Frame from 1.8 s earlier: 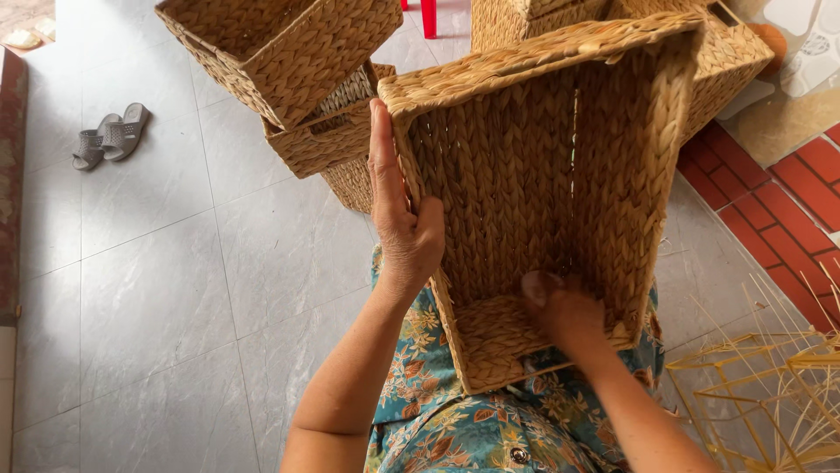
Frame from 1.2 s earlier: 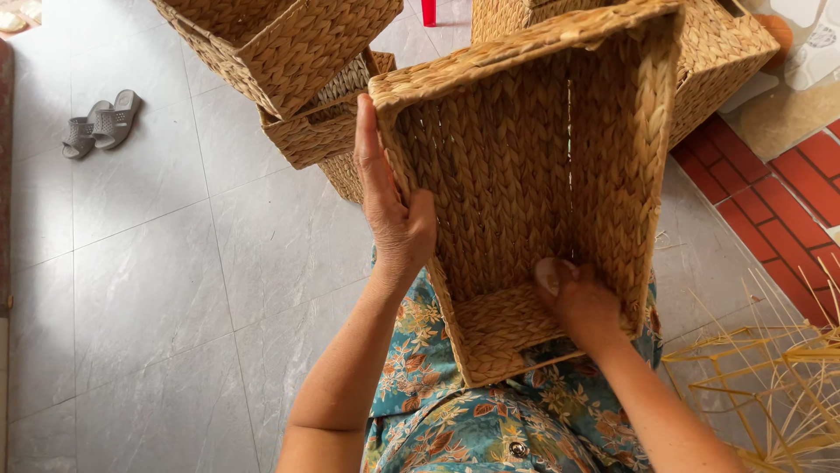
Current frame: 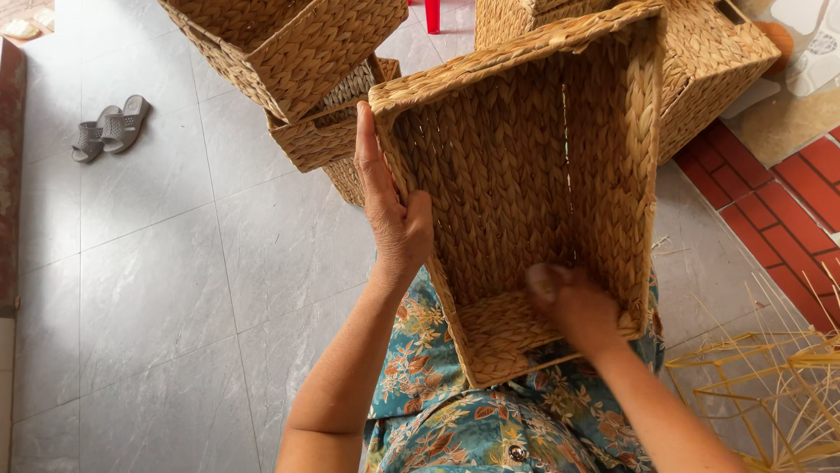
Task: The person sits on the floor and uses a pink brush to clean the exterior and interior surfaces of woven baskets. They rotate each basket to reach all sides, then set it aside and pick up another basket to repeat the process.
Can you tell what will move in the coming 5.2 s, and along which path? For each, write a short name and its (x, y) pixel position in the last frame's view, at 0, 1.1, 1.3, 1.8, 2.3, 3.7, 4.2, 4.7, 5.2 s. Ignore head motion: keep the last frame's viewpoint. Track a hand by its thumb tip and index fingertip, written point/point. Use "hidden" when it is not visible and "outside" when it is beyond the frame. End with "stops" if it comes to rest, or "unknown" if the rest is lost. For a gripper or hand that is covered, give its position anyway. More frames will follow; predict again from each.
rectangular woven basket: (525, 191) (529, 193) (527, 191) (528, 191) (524, 192) (545, 216) (584, 252) (577, 255) (567, 247)
pink oval scrub brush: (543, 282) (476, 307) (551, 277) (494, 306) (478, 326) (494, 328) (485, 306) (485, 311) (454, 304)
left hand: (410, 202)/(362, 108) (411, 197)/(370, 113) (412, 200)/(365, 111) (413, 196)/(367, 106) (411, 195)/(368, 106) (463, 234)/(521, 188) (486, 230)/(567, 218) (444, 229)/(425, 159) (410, 256)/(382, 209)
right hand: (527, 294)/(545, 268) (473, 320)/(483, 288) (533, 292)/(553, 266) (491, 320)/(503, 284) (471, 339)/(483, 302) (503, 316)/(495, 301) (480, 313)/(491, 283) (477, 314)/(489, 289) (449, 319)/(454, 288)

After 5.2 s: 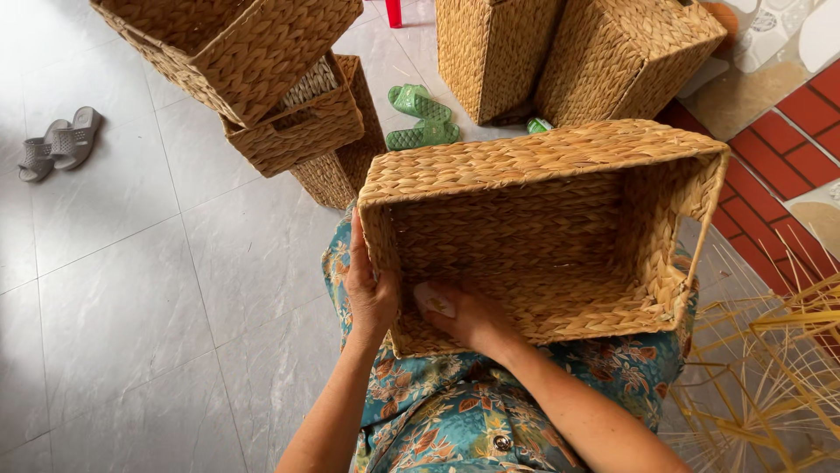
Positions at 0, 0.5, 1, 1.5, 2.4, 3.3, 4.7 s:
rectangular woven basket: (541, 236) (538, 239) (537, 235) (525, 234) (520, 241) (525, 239) (536, 233)
pink oval scrub brush: (436, 301) (556, 281) (517, 277) (451, 306) (445, 308) (526, 283) (485, 300)
left hand: (387, 256)/(355, 212) (390, 256)/(359, 212) (386, 261)/(353, 215) (381, 275)/(353, 221) (377, 272)/(350, 224) (381, 280)/(353, 228) (518, 173)/(545, 136)
right hand: (432, 316)/(434, 285) (556, 294)/(572, 305) (512, 282)/(533, 291) (453, 322)/(456, 307) (442, 328)/(440, 297) (528, 300)/(538, 309) (480, 304)/(489, 288)

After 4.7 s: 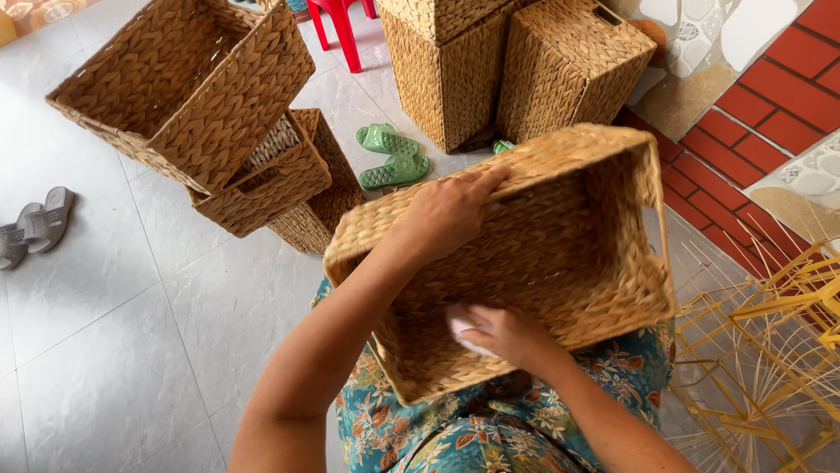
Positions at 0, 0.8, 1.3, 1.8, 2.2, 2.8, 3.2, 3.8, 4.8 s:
rectangular woven basket: (505, 260) (552, 250) (550, 252) (558, 254) (546, 254) (547, 256) (536, 254) (545, 248) (552, 251)
pink oval scrub brush: (470, 330) (463, 239) (510, 182) (608, 184) (509, 182) (493, 262) (485, 259) (508, 229) (514, 178)
left hand: (479, 204)/(499, 166) (444, 270)/(428, 231) (450, 278)/(438, 239) (453, 284)/(441, 247) (446, 282)/(431, 246) (448, 279)/(433, 242) (448, 277)/(433, 239) (450, 279)/(435, 241) (450, 283)/(438, 244)
right hand: (464, 335)/(474, 316) (474, 236)/(485, 207) (493, 198)/(528, 168) (562, 191)/(616, 169) (493, 201)/(529, 168) (490, 274)/(513, 238) (485, 273)/(509, 237) (500, 250)/(534, 215) (492, 207)/(522, 169)

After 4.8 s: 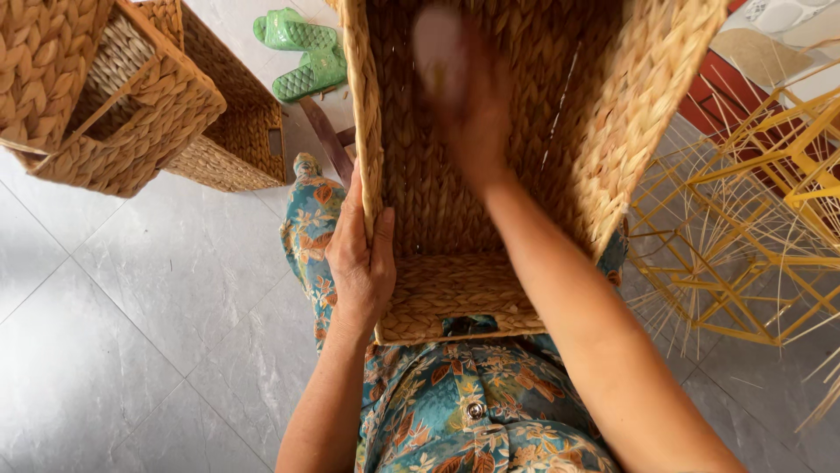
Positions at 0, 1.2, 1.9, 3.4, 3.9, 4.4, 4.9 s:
rectangular woven basket: (499, 147) (500, 172) (483, 175) (494, 149) (497, 162) (497, 175) (487, 176)
pink oval scrub brush: (441, 55) (444, 234) (471, 238) (475, 53) (408, 184) (472, 110) (462, 187)
right hand: (422, 100)/(449, 40) (452, 250)/(453, 207) (490, 245)/(483, 206) (453, 79)/(504, 29) (415, 205)/(417, 165) (458, 142)/(472, 100) (465, 208)/(476, 168)

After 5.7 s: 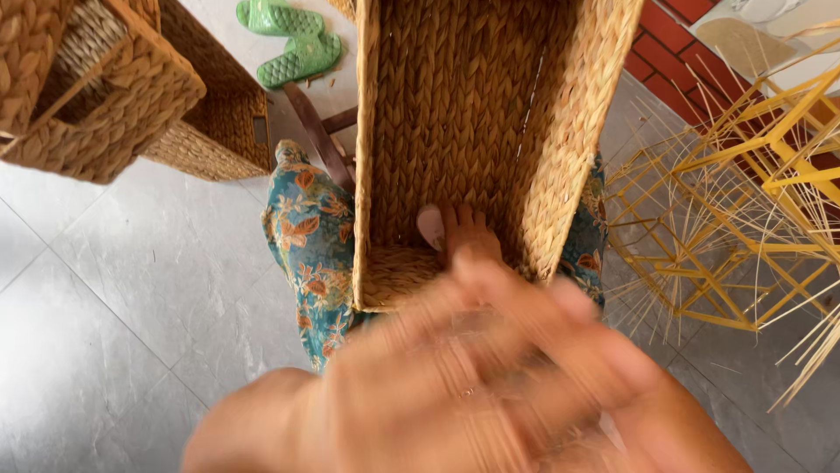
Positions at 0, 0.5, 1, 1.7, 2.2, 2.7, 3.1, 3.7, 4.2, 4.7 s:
rectangular woven basket: (479, 131) (479, 131) (479, 131) (431, 126) (412, 136) (369, 168) (386, 162) (392, 145) (426, 156) (403, 174)
pink oval scrub brush: (432, 227) (431, 227) (429, 227) (458, 180) (629, 160) (595, 163) (555, 126) (575, 128) (639, 139) (632, 145)
right hand: (449, 254)/(447, 197) (441, 260)/(445, 199) (441, 256)/(444, 201) (442, 214)/(483, 151) (621, 187)/(665, 136) (609, 174)/(614, 138) (567, 133)/(571, 107) (597, 132)/(587, 97) (688, 153)/(656, 109) (681, 152)/(637, 107)

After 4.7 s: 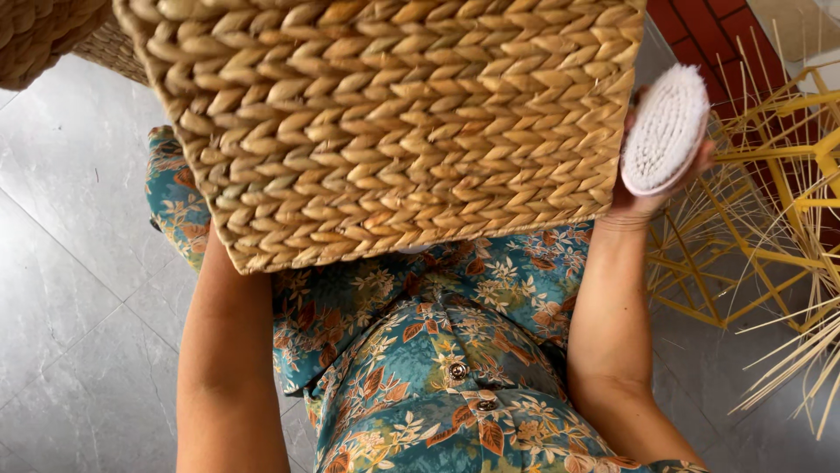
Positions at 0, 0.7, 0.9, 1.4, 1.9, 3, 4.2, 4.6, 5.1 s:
rectangular woven basket: (400, 118) (388, 118) (385, 108) (382, 101) (402, 91) (406, 86) (447, 72) (421, 78) (405, 89)
pink oval scrub brush: (664, 130) (662, 147) (665, 143) (665, 137) (671, 142) outside (80, 61) outside outside
left hand: (244, 98)/(273, 87) (230, 85)/(268, 73) (218, 74)/(259, 61) (171, 39)/(227, 15) outside (34, 56)/(120, 38) outside outside/(131, 4) outside/(100, 3)
right hand: (716, 148)/(681, 86) (719, 149)/(679, 95) (726, 148)/(685, 89) (723, 144)/(680, 79) (724, 148)/(687, 76) (717, 13)/outside (185, 152)/outside (764, 12)/outside (355, 73)/outside

